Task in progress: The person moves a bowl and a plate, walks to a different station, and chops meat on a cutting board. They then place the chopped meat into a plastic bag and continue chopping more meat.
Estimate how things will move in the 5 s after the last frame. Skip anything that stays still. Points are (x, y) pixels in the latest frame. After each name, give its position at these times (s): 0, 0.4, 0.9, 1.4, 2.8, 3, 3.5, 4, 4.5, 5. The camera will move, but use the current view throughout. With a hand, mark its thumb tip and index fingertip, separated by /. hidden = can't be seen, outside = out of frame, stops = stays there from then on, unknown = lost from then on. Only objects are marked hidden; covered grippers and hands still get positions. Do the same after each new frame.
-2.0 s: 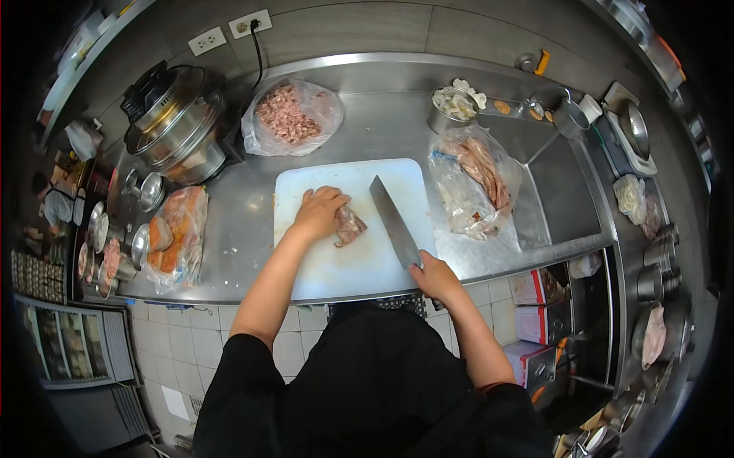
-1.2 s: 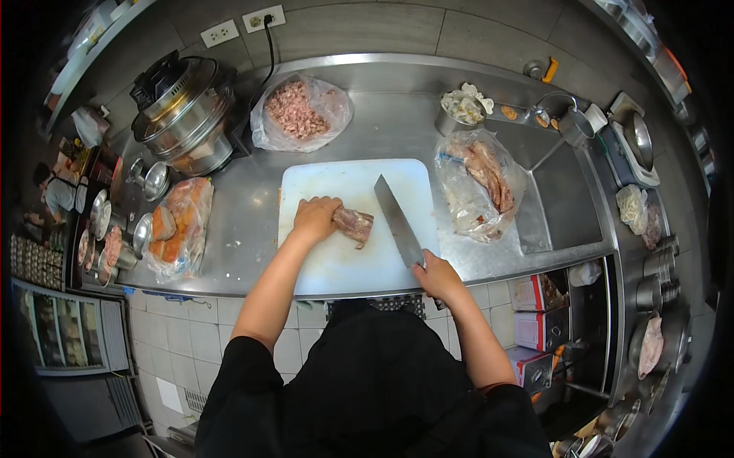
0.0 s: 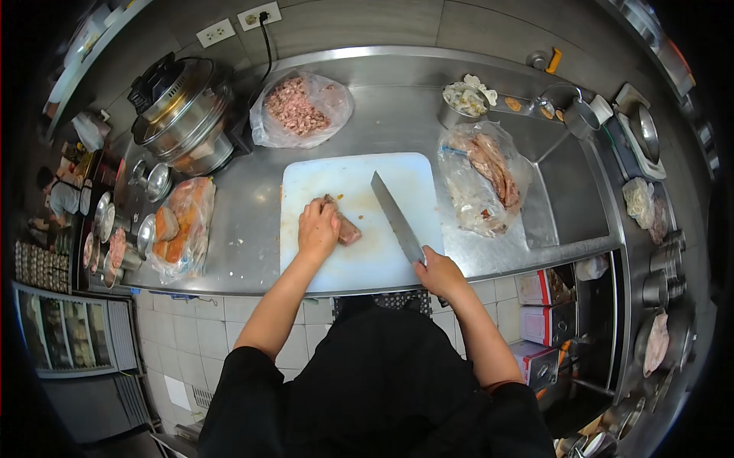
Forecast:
large kitchen knife: (400, 224) (402, 224) (402, 224) (403, 225) (398, 239) (387, 227) (373, 198) (385, 209) (376, 215) (368, 208)
chunk of cooked meat: (342, 224) (347, 207) (336, 221) (348, 226) (371, 232) stops
left hand: (331, 219)/(334, 206) (345, 222)/(345, 209) (323, 215)/(328, 194) (347, 206)/(335, 208) (368, 211)/(363, 206) (367, 210)/(363, 205) (365, 208)/(363, 207) (361, 205)/(358, 202) stops
right hand: (417, 263)/(424, 258) (417, 263)/(425, 254) (417, 262)/(425, 254) (417, 262)/(424, 258) (427, 280)/(434, 275) (414, 268)/(420, 264) (397, 232)/(399, 226) (411, 253)/(419, 245) (403, 253)/(408, 246) (396, 248)/(397, 243)

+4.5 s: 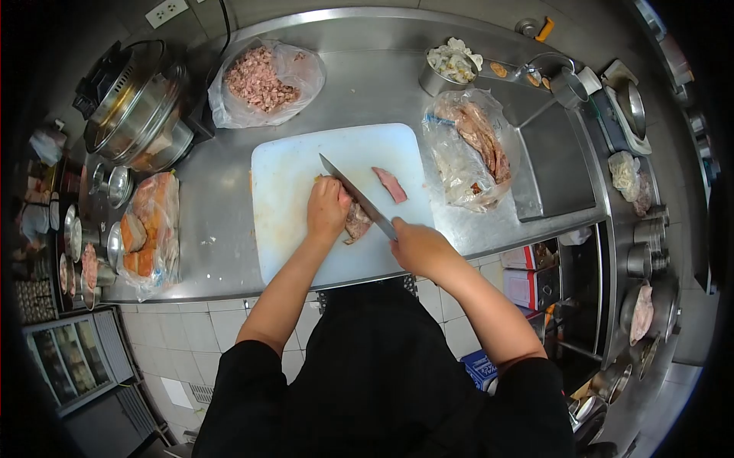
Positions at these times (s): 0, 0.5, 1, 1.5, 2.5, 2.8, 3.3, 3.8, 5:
large kitchen knife: (362, 200) (351, 191) (371, 207) (345, 190) (349, 194) (367, 211) (332, 185) (342, 194) (361, 216)
left hand: (348, 194)/(340, 190) (344, 192)/(338, 188) (338, 201)/(335, 189) (340, 199)/(336, 190) (333, 208)/(333, 194) stops
right hand: (396, 242)/(400, 233) (386, 235)/(387, 228) (409, 249)/(414, 237) (378, 227)/(381, 218) (380, 234)/(379, 218) (406, 251)/(413, 239) (362, 226)/(365, 205) (372, 237)/(374, 225) (397, 259)/(407, 248)

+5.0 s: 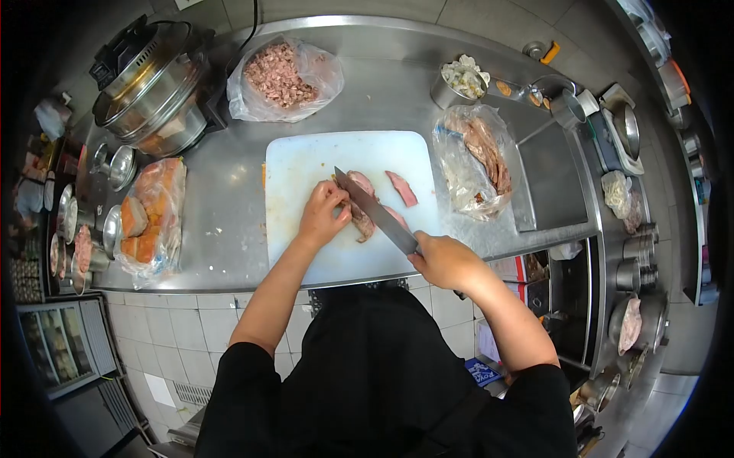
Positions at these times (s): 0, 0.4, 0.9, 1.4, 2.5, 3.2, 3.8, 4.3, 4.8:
large kitchen knife: (380, 214) (346, 186) (348, 189) (358, 193) (348, 182) (344, 179) (428, 186) (428, 185) (410, 178)
chunk of cooked meat: (358, 215) (357, 215) (356, 211) (352, 213) (356, 207) (351, 207) (359, 204) (330, 216) (329, 216)
left hand: (347, 210)/(345, 198) (347, 210)/(344, 199) (346, 209)/(343, 197) (342, 208)/(338, 194) (342, 205)/(342, 195) (337, 194)/(337, 187) (382, 188)/(380, 180) (379, 202)/(380, 196) (398, 193)/(400, 189)
right hand: (412, 257)/(420, 247) (372, 229)/(380, 218) (377, 235)/(377, 217) (380, 232)/(385, 223) (366, 223)/(376, 217) (366, 215)/(373, 203) (439, 222)/(441, 218) (440, 222)/(442, 219) (430, 217)/(433, 214)

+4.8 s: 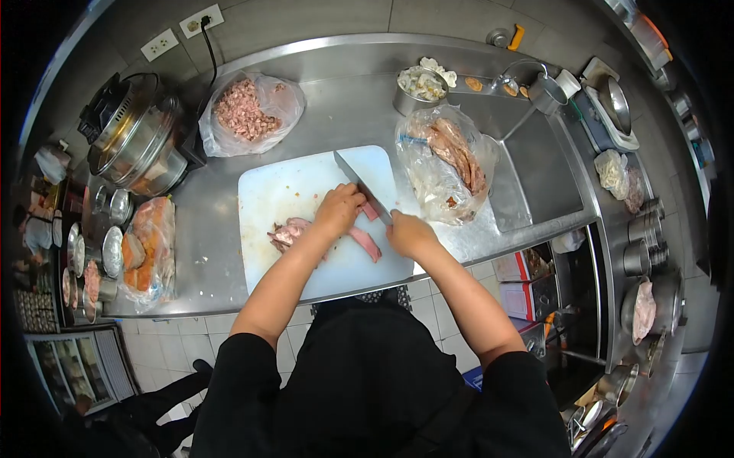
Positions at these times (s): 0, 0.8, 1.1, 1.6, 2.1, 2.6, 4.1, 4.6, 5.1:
large kitchen knife: (367, 192) (360, 182) (362, 182) (362, 176) (364, 195) (342, 191) (338, 196) (333, 182) (339, 208)
chunk of cooked meat: (295, 237) (295, 237) (295, 237) (295, 237) (295, 237) (295, 237) (295, 237) (295, 237) (301, 252)
long pink meat slice: (366, 243) (366, 243) (366, 243) (366, 240) (350, 229) (355, 219) (348, 214) (343, 210) (355, 203)
left hand: (359, 209)/(361, 205) (358, 209)/(360, 204) (353, 205)/(355, 201) (346, 219)/(349, 212) (338, 227)/(342, 221) (347, 221)/(348, 215) (331, 209)/(330, 207) (334, 207)/(333, 206) (316, 232)/(318, 223)
right hand: (392, 229)/(397, 225) (381, 216)/(387, 212) (387, 215)/(393, 212) (382, 213)/(388, 208) (386, 229)/(394, 223) (366, 224)/(375, 219) (355, 228)/(359, 207) (355, 219)/(358, 196) (364, 239)/(368, 226)

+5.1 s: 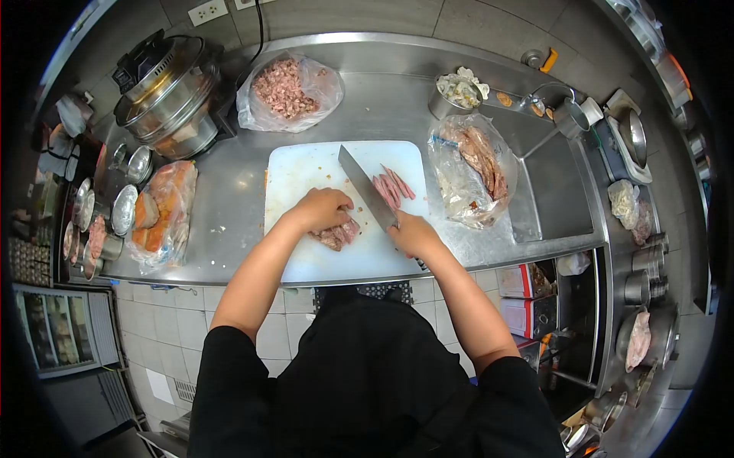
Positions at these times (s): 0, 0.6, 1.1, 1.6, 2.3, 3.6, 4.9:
large kitchen knife: (372, 195) (372, 192) (370, 191) (371, 191) (348, 190) (359, 214) (344, 204)
chunk of cooked meat: (333, 229) (337, 226) (338, 213) (337, 219) (329, 213) (327, 212) (334, 212)
left hand: (345, 214)/(347, 207) (337, 232)/(339, 210) (352, 208)/(352, 195) (347, 215)/(347, 205) (347, 220)/(348, 209) (339, 208)/(336, 200) (329, 203)/(327, 197)
right hand: (392, 227)/(396, 216) (392, 230)/(396, 226) (391, 229)/(394, 220) (390, 230)/(395, 221) (371, 224)/(378, 221) (384, 248)/(394, 247) (375, 242)/(379, 235)

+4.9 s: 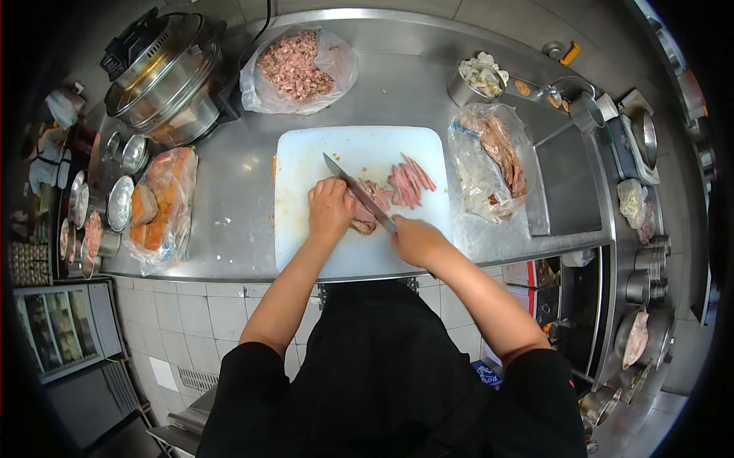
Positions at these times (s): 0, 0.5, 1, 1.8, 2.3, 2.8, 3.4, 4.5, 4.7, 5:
large kitchen knife: (364, 197) (371, 206) (370, 208) (363, 203) (364, 187) (340, 179) (338, 181) (333, 189) (340, 191) (329, 186)
chunk of cooked meat: (359, 211) (359, 212) (357, 212) (356, 215) (353, 215) (353, 215) (353, 216) (347, 218) stops
left hand: (346, 194)/(344, 188) (346, 196)/(342, 189) (347, 197)/(343, 188) (344, 198)/(341, 189) (339, 199)/(336, 191) (341, 197)/(337, 190) (337, 200)/(333, 193) (329, 201)/(327, 197) (328, 203)/(326, 199) (327, 209)/(326, 202)
right hand: (397, 239)/(400, 231) (406, 245)/(408, 235) (400, 247)/(402, 237) (395, 243)/(399, 238) (397, 226)/(405, 218) (369, 217)/(375, 211) (373, 215)/(373, 207) (369, 219)/(373, 212) (377, 221)/(379, 212) (362, 216)/(366, 209)

